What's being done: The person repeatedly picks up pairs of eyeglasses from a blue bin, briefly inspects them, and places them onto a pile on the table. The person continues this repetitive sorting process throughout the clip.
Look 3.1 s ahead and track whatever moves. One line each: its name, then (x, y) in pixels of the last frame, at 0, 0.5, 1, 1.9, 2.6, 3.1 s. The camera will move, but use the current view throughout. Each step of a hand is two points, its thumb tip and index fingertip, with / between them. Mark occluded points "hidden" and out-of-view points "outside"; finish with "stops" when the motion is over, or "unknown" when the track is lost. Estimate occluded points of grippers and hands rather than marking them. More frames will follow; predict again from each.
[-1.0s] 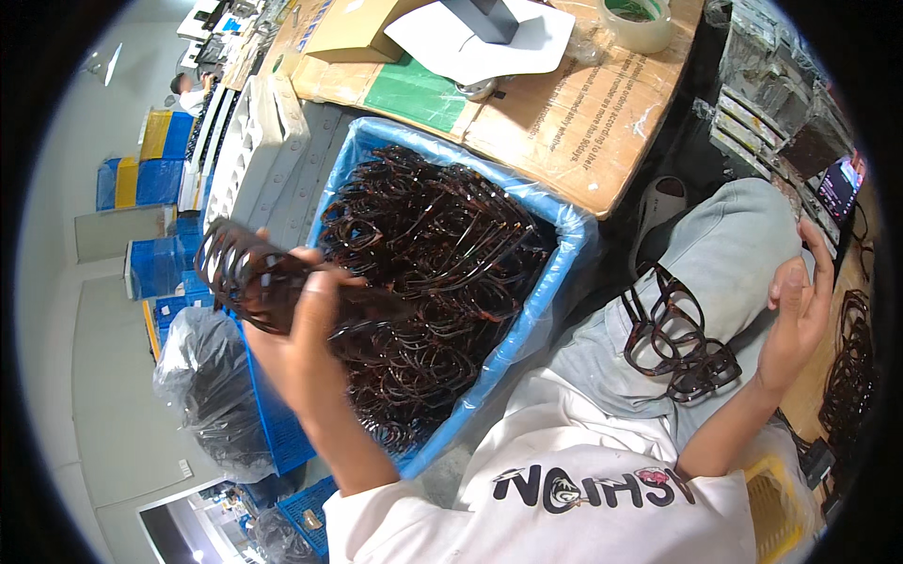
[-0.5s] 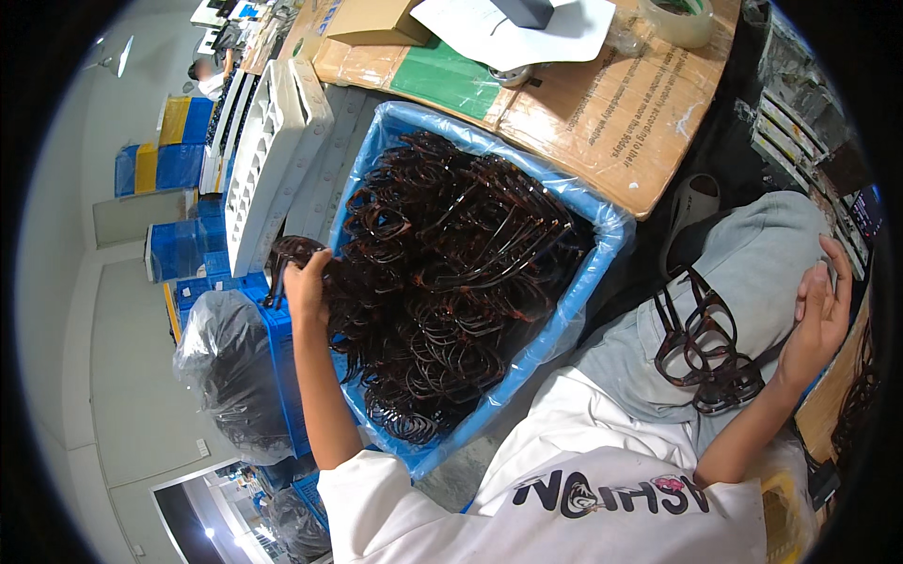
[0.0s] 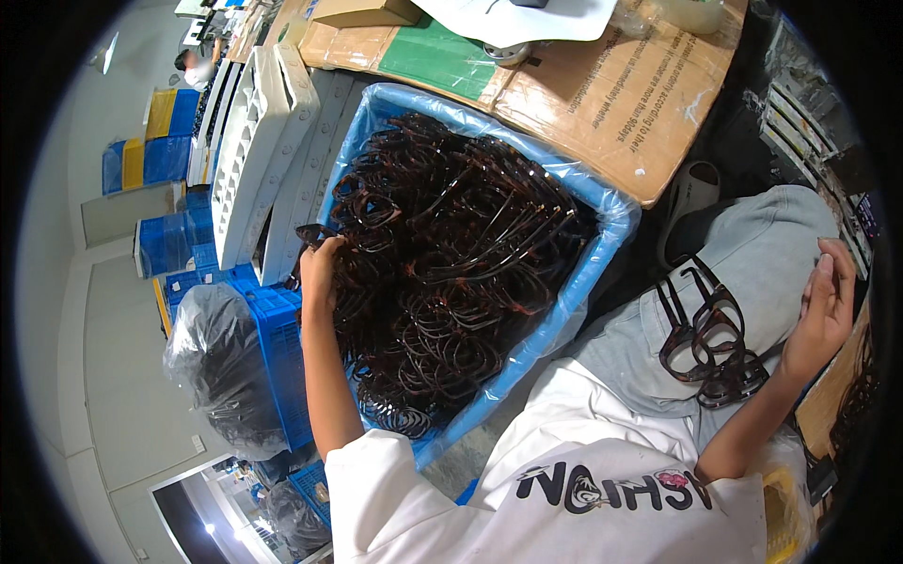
stack of dark brown eyeglass frames: (325, 265) (260, 348) (323, 335) (327, 323) (324, 316) hidden
left hand: (340, 241)/(345, 243) (255, 330)/(258, 327) (305, 319)/(316, 316) (295, 312)/(317, 310) (289, 311)/(314, 300) (290, 308)/(284, 307)
right hand: (821, 264)/(818, 241) (822, 256)/(819, 236) (818, 260)/(815, 240) (818, 314)/(818, 297) (818, 314)/(817, 298) (786, 359)/(779, 340)

